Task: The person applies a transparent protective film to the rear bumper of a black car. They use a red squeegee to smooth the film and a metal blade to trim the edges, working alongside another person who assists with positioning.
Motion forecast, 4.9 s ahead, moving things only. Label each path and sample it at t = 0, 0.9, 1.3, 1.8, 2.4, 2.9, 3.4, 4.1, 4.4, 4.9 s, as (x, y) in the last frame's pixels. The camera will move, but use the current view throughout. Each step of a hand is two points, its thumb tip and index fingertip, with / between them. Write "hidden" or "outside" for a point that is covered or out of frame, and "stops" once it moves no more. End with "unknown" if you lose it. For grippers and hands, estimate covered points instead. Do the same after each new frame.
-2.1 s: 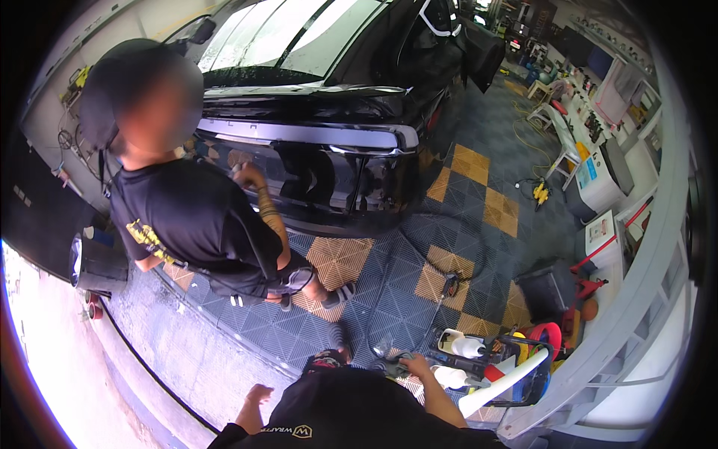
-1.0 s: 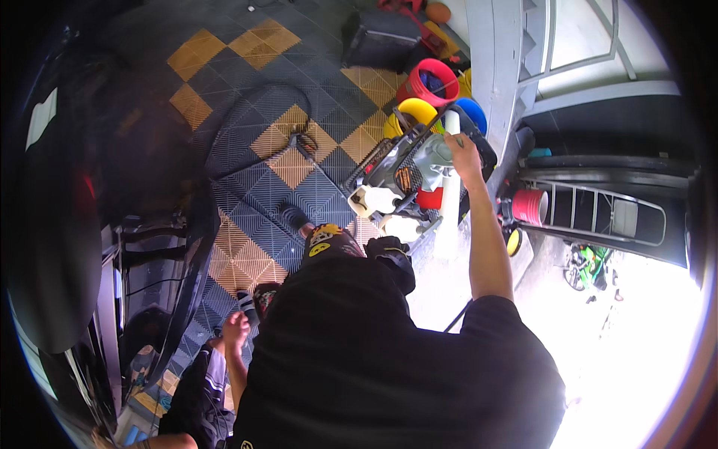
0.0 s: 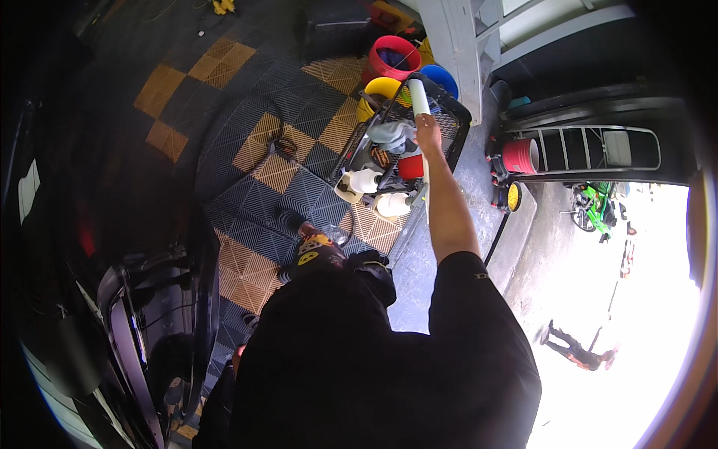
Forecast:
white film roll: (423, 121) (394, 146) (394, 146) hidden hidden hidden hidden hidden hidden hidden
metal utility knife: hidden hidden hidden hidden hidden hidden hidden (83, 281) (83, 295) (67, 327)
left hand: (244, 335)/(244, 334) (240, 300)/(242, 297) (269, 307)/(272, 305) (281, 314)/(282, 314) unknown
right hand: (416, 114)/(419, 115) (352, 251)/(347, 245) (315, 179)/(314, 173) (247, 180)/(247, 174) (215, 210)/(215, 203) (106, 298)/(119, 282) (76, 274)/(92, 275) (87, 278)/(87, 295) (91, 295)/(84, 303) (75, 328)/(67, 332)

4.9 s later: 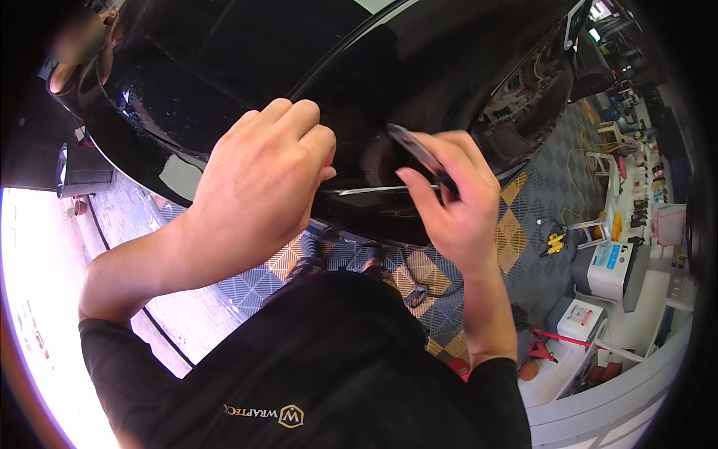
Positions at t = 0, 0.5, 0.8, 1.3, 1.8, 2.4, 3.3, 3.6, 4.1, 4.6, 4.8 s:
metal utility knife: (420, 154) (368, 130) (401, 138) (394, 169) (413, 290) (448, 313) (420, 185) (460, 247) (396, 259) (391, 265) (344, 264)
transparent film strip: (365, 189) (365, 189) (370, 174) (365, 179) (371, 223) (387, 257) (378, 187) (394, 173) (399, 174) (389, 173) (383, 167)
left hand: (318, 173)/(320, 154) (326, 175)/(328, 142) (327, 169)/(326, 165) (332, 183)/(331, 168) (323, 229)/(330, 211) (323, 255)/(336, 240) (337, 197)/(329, 187) (346, 177)/(329, 171) (345, 181)/(333, 173) (326, 180)/(321, 167) (326, 169)/(324, 162)
right hand: (407, 172)/(413, 147) (380, 148)/(384, 142) (384, 158)/(392, 143) (386, 179)/(399, 171) (408, 240)/(403, 221) (426, 258)/(421, 245) (409, 200)/(417, 172) (429, 229)/(426, 204) (414, 240)/(385, 205) (410, 247)/(383, 199) (371, 249)/(343, 186)

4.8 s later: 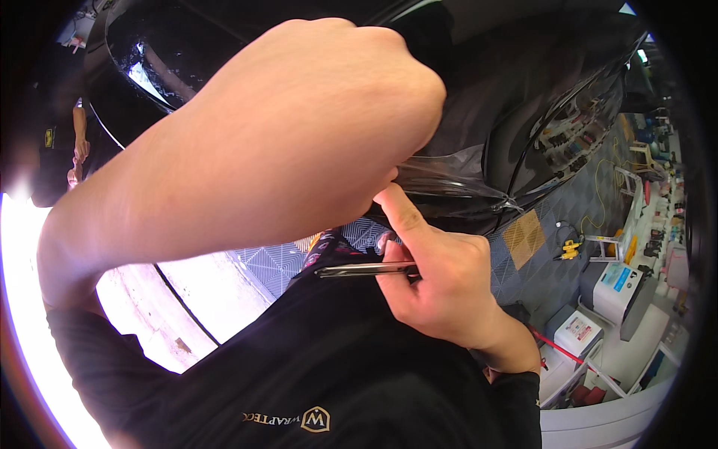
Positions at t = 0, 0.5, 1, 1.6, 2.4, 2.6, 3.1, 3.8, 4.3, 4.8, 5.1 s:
metal utility knife: (366, 269) (271, 258) (275, 263) (301, 272) (421, 227) (443, 215) (471, 227) (465, 215) (489, 251) (425, 243) (397, 251)
transparent film strip: (435, 175) (440, 171) (410, 171) (375, 162) (397, 164) (418, 160) (433, 157) (460, 176) (419, 170) (430, 165) (438, 169)
left hand: (359, 158)/(359, 150) (362, 144)/(362, 138) (305, 151)/(322, 127) (250, 145)/(248, 116) (266, 155)/(276, 130) (302, 173)/(325, 140) (345, 180)/(371, 136) (365, 189)/(410, 142) (325, 181)/(368, 144) (350, 169)/(359, 154) (352, 168)/(365, 154)
right hand: (397, 253)/(377, 180) (301, 263)/(304, 179) (321, 255)/(301, 182) (339, 246)/(316, 171) (439, 255)/(423, 220) (463, 242)/(450, 210) (464, 238)/(482, 224) (470, 230)/(489, 211) (472, 250)/(492, 236) (441, 247)/(429, 200) (409, 248)/(394, 196)

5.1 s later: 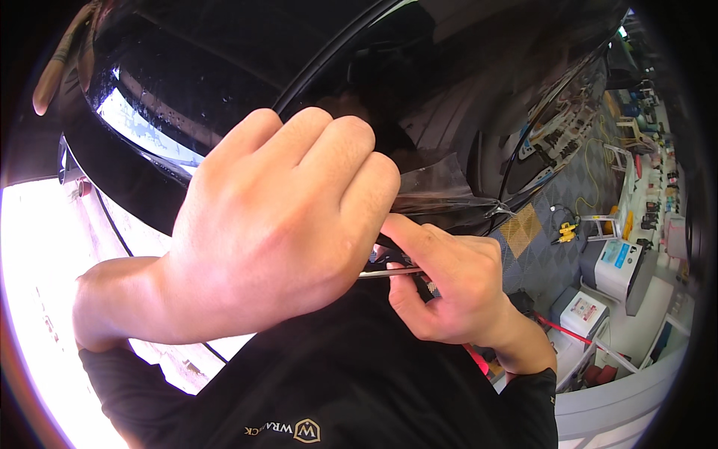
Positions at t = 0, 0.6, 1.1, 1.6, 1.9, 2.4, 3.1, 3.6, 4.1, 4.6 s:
metal utility knife: (390, 272) (307, 282) (298, 313) (291, 340) (288, 351) (436, 234) (384, 222) (386, 224) (389, 212) (408, 214)
transparent film strip: (426, 183) (353, 181) (399, 169) (363, 170) (355, 180) stops
left hand: (334, 194)/(346, 180) (205, 222)/(242, 209) (292, 242)/(359, 219) (307, 265)/(360, 215) (235, 257)/(308, 217) (213, 236)/(295, 211) (223, 236)/(293, 215) (223, 234)/(295, 215) (216, 223)/(287, 204) (213, 222)/(286, 200)
right hand: (403, 266)/(382, 217) (346, 276)/(317, 213) (304, 298)/(293, 272) (276, 311)/(259, 292) (330, 329)/(303, 313) (459, 246)/(453, 220) (426, 232)/(414, 212) (432, 232)/(416, 214) (441, 219)/(423, 201) (458, 221)/(442, 204)

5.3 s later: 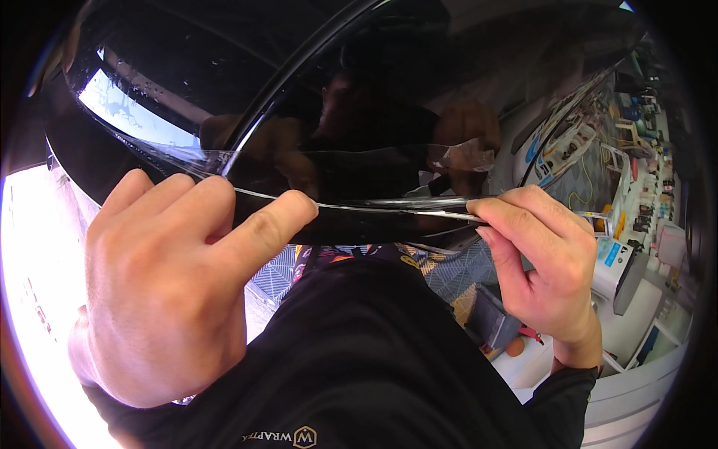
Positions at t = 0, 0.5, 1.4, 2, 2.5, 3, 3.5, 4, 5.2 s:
metal utility knife: (447, 214) (460, 216) (481, 214) (495, 208) (504, 204) (490, 211) (473, 225) (481, 228) (504, 213)
transparent film strip: (370, 171) (370, 171) (370, 171) (370, 171) (370, 171) (370, 171) (438, 199) (451, 200) (453, 204)
left hand: (197, 233)/(286, 198) (191, 239)/(275, 200) (193, 248)/(268, 201) (182, 246)/(254, 201) (164, 232)/(233, 199) (336, 210)/(410, 202) (427, 204)/(448, 215) (433, 207)/(456, 223) (451, 232)/(434, 237)
right hand: (492, 224)/(483, 206) (502, 224)/(493, 208) (517, 219)/(509, 203) (530, 213)/(523, 199) (537, 210)/(530, 197) (531, 221)/(525, 212) (511, 229)/(508, 223) (519, 234)/(516, 229) (532, 220)/(528, 213)

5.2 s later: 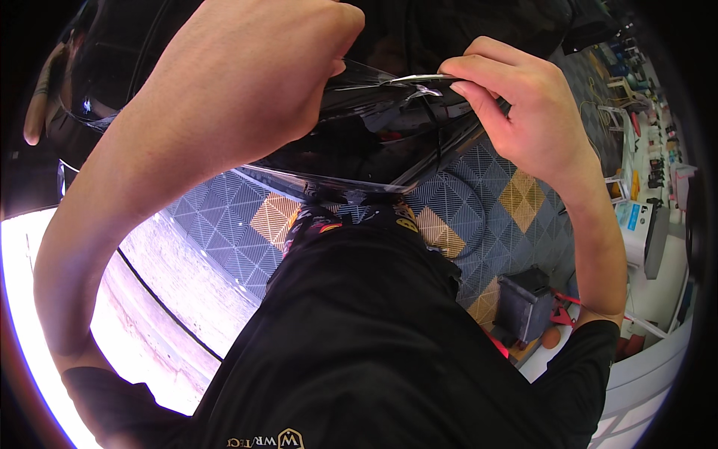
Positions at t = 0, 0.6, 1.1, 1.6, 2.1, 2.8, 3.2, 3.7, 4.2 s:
metal utility knife: (425, 77) (418, 78) (425, 79) (429, 77) (434, 74) (443, 81) (450, 81) (503, 97) (381, 140)
transparent film strip: (362, 76) (379, 83) (395, 88) (392, 85) (391, 83) (393, 85) (380, 76) (247, 27) (320, 64)
left hand: (328, 61)/(310, 65) (344, 70)/(336, 60) (380, 70)/(356, 58) (372, 66)/(350, 56) (370, 62)/(348, 53) (363, 71)/(345, 62) (347, 55)/(349, 45) outside (113, 111)/(130, 75)
right hand: (463, 79)/(448, 65) (462, 83)/(449, 70) (466, 83)/(452, 68) (469, 81)/(456, 66) (473, 79)/(460, 64) (482, 84)/(469, 70) (494, 88)/(482, 73) (517, 120)/(503, 101) (406, 161)/(388, 123)

